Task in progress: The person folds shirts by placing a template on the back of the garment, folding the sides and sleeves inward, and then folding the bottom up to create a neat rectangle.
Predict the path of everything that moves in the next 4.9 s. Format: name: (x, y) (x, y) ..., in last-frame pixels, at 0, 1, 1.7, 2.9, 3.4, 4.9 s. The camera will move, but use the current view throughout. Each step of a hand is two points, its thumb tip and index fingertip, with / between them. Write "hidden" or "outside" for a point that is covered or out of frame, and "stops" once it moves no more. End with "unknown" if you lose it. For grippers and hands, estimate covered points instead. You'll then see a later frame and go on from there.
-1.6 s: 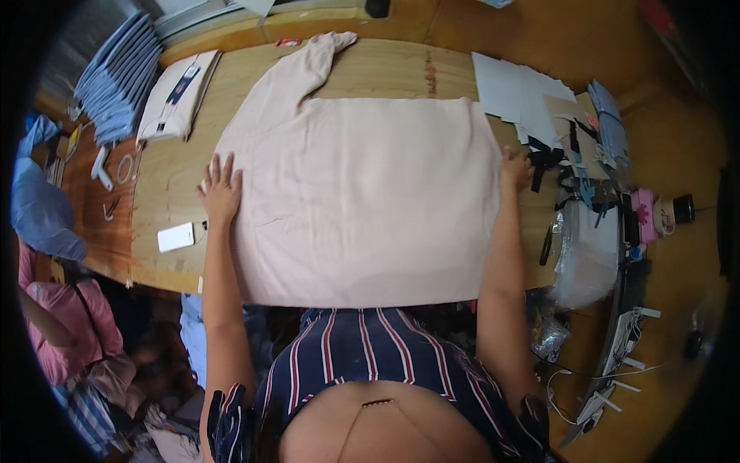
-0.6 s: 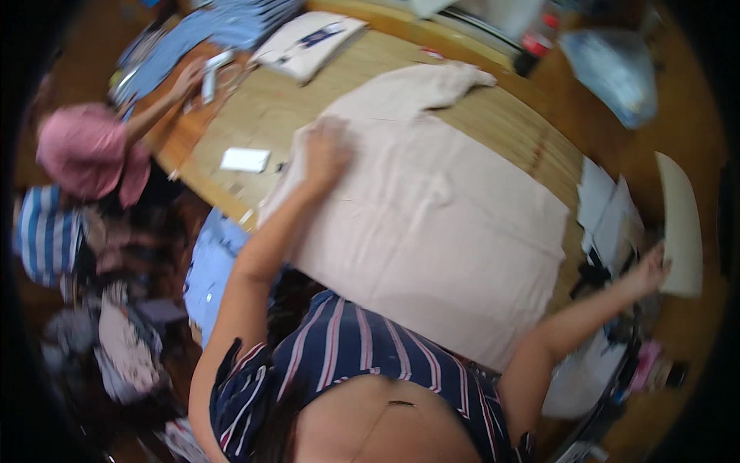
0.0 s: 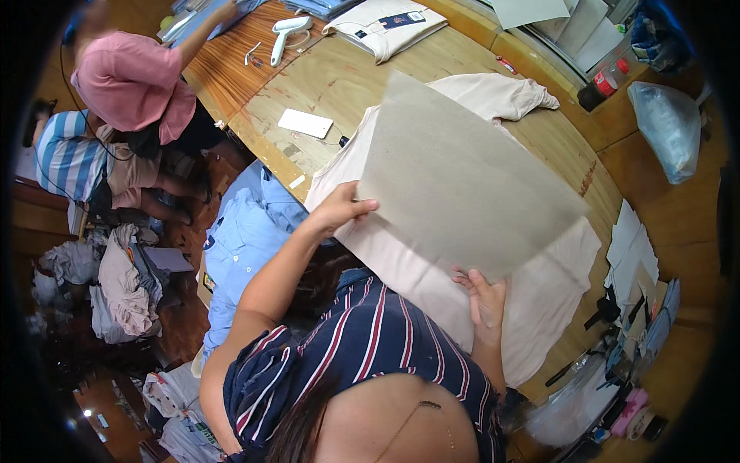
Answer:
pale pink long-sleeved shirt: (532, 295) (532, 295) (491, 224) (427, 230) (449, 227) (471, 243)
grey cardboard folding template: (462, 179) (393, 191) (382, 144) stops
left hand: (378, 207)/(376, 192) (350, 214)/(345, 195) (446, 74)/(442, 70) (337, 225)/(354, 202) (331, 224)/(349, 187) (302, 184)/(292, 167)
right hand: (473, 270)/(478, 252) (477, 205)/(494, 194) (596, 253)/(601, 244) (438, 92)/(448, 99) (439, 316)/(413, 298) (554, 343)/(569, 324)

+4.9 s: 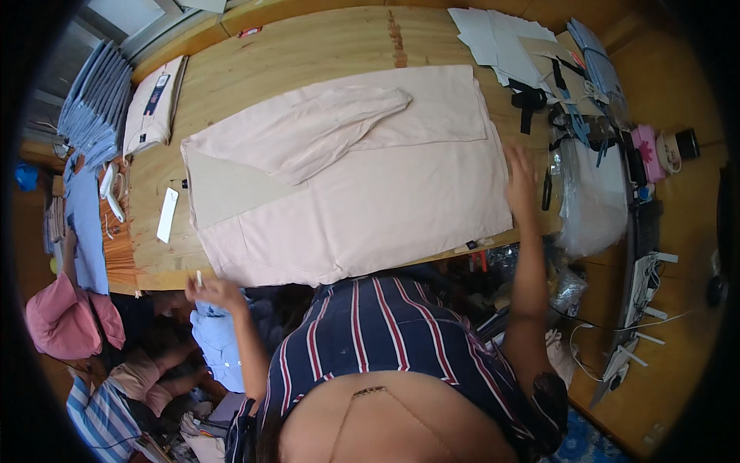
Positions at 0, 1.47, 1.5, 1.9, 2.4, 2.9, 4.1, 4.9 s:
pale pink long-sleeved shirt: (353, 179) (346, 190) (349, 189) (329, 189) (328, 190) (313, 198) (352, 184) (338, 186)
left hand: (206, 277)/(190, 274) (363, 186)/(362, 154) (365, 183)/(364, 154) (203, 243)/(201, 232) (232, 237)/(215, 219) (229, 241)/(206, 219) (432, 186)/(434, 159) (434, 180)/(428, 147)
right hand: (511, 175)/(505, 147) (463, 154)/(474, 134) (463, 155)/(474, 135) (286, 267)/(258, 255) (334, 43)/(348, 38) (282, 31)/(275, 21) (501, 160)/(510, 154) (488, 209)/(479, 192)

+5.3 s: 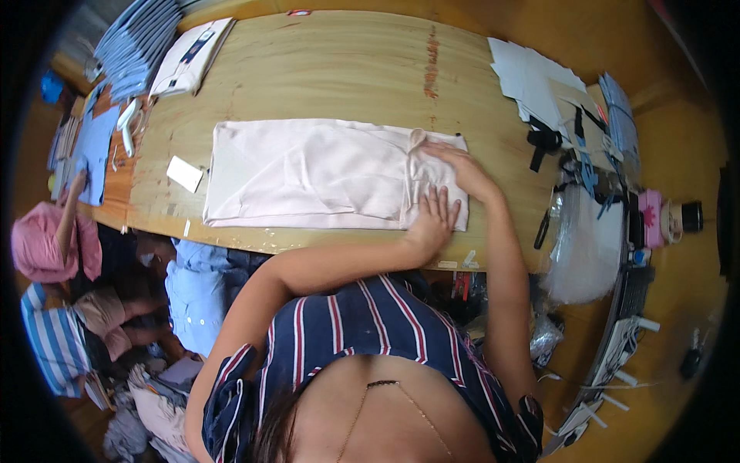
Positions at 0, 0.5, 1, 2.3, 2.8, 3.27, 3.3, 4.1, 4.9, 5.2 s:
pale pink long-sleeved shirt: (333, 174) (325, 191) (327, 184) (335, 73) (345, 171) (347, 174) (347, 174) (301, 152) (190, 52) (191, 54)
left hand: (446, 226)/(454, 199) (384, 194)/(387, 175) (250, 198)/(252, 191) (258, 81)/(251, 64) (329, 242)/(324, 196) (292, 214)/(286, 190) (280, 208)/(272, 188) (271, 197)/(251, 176) (160, 88)/(152, 86) (196, 71)/(182, 74)
right hand: (451, 169)/(428, 148) (481, 134)/(475, 128) (312, 116)/(322, 111) (421, 75)/(420, 55) (411, 201)/(398, 189) (366, 136)/(376, 120) (365, 131)/(374, 116) (357, 190)/(358, 169) (199, 72)/(208, 59) (243, 118)/(245, 89)

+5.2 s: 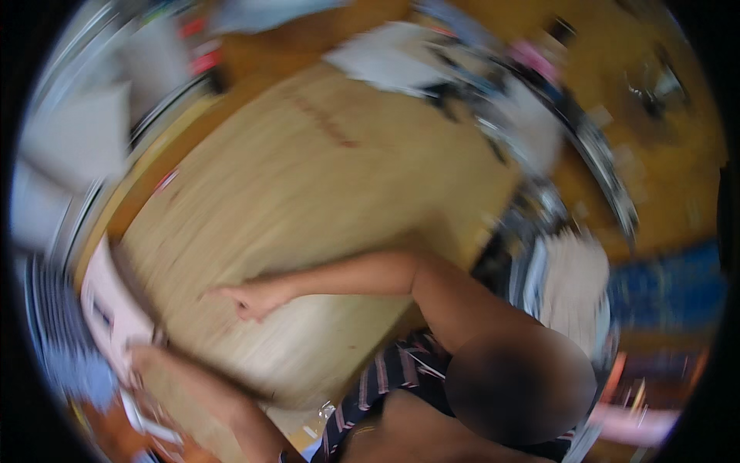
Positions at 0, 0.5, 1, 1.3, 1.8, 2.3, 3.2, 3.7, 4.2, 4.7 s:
pale pink long-sleeved shirt: hidden (570, 290) (582, 303) (571, 297) (521, 342) (395, 219) (360, 232) (362, 234) (378, 238) (379, 243)
left hand: (133, 315)/(126, 330) (237, 232)/(212, 242) (563, 294)/(583, 273) (584, 285)/(586, 273) (397, 396)/(368, 389) (135, 155)/(109, 159) (307, 311)/(296, 309) (326, 311)/(315, 309) (323, 315)/(318, 319) (311, 325)/(303, 321)
right hand: (242, 317)/(210, 293) (577, 332)/(583, 331) (582, 330)/(586, 326) (565, 328)/(571, 321) (648, 272)/(651, 266) (488, 65)/(496, 45) (331, 281)/(315, 282) (332, 285)/(328, 282) (343, 280)/(338, 271) (347, 284)/(336, 271)

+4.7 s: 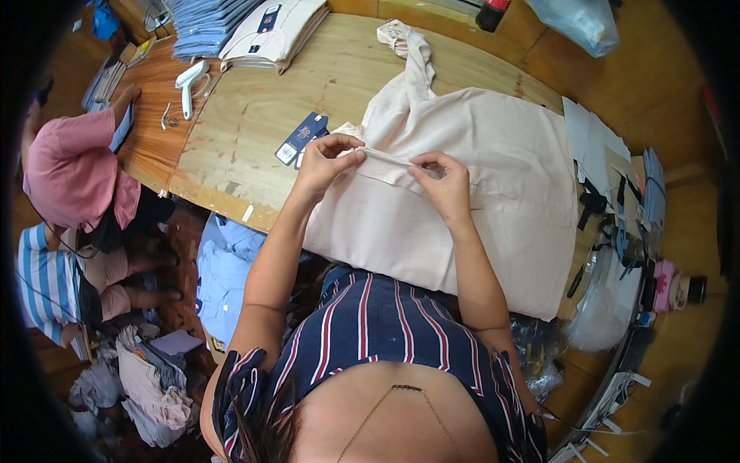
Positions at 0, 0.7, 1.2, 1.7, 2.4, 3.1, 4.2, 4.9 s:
pale pink long-sleeved shirt: (451, 199) (440, 196) (450, 150) outside (438, 167) (439, 181) stops
grey cardboard folding template: hidden hidden hidden hidden (620, 177) (620, 177) (620, 177) (663, 136)
left hand: (359, 157)/(359, 150) (353, 124)/(344, 115) outside/(248, 1) unknown
right hand: (409, 171)/(415, 158) (553, 205)/(565, 214) (649, 167)/(654, 152) (708, 203)/(711, 190) (543, 280)/(548, 270) (550, 187)/(557, 173) (576, 177)/(586, 167) (667, 212)/(669, 208)

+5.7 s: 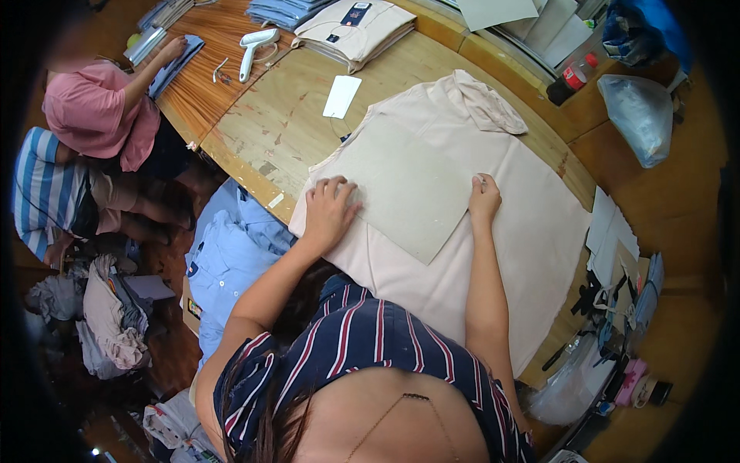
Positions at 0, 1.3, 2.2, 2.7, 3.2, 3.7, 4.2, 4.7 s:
pale pink long-sleeved shirt: (462, 243) (471, 223) (445, 252) (446, 234) (451, 241) (442, 240) (440, 255) (433, 256)
grey cardboard folding template: (407, 185) (396, 212) stops
left hand: (355, 204)/(352, 182) (436, 93)/(433, 88) (341, 211)/(364, 176) (348, 214)/(363, 178) (343, 204)/(375, 156) (395, 149)/(404, 126) (294, 223)/(289, 242) (316, 280)/(322, 257)
right hand: (476, 178)/(479, 175) (577, 213)/(581, 201) (552, 276)/(552, 262) (483, 116)/(476, 106) (352, 310)/(342, 277) (531, 252)/(541, 246) (493, 376)/(499, 370) (500, 386)/(505, 379)

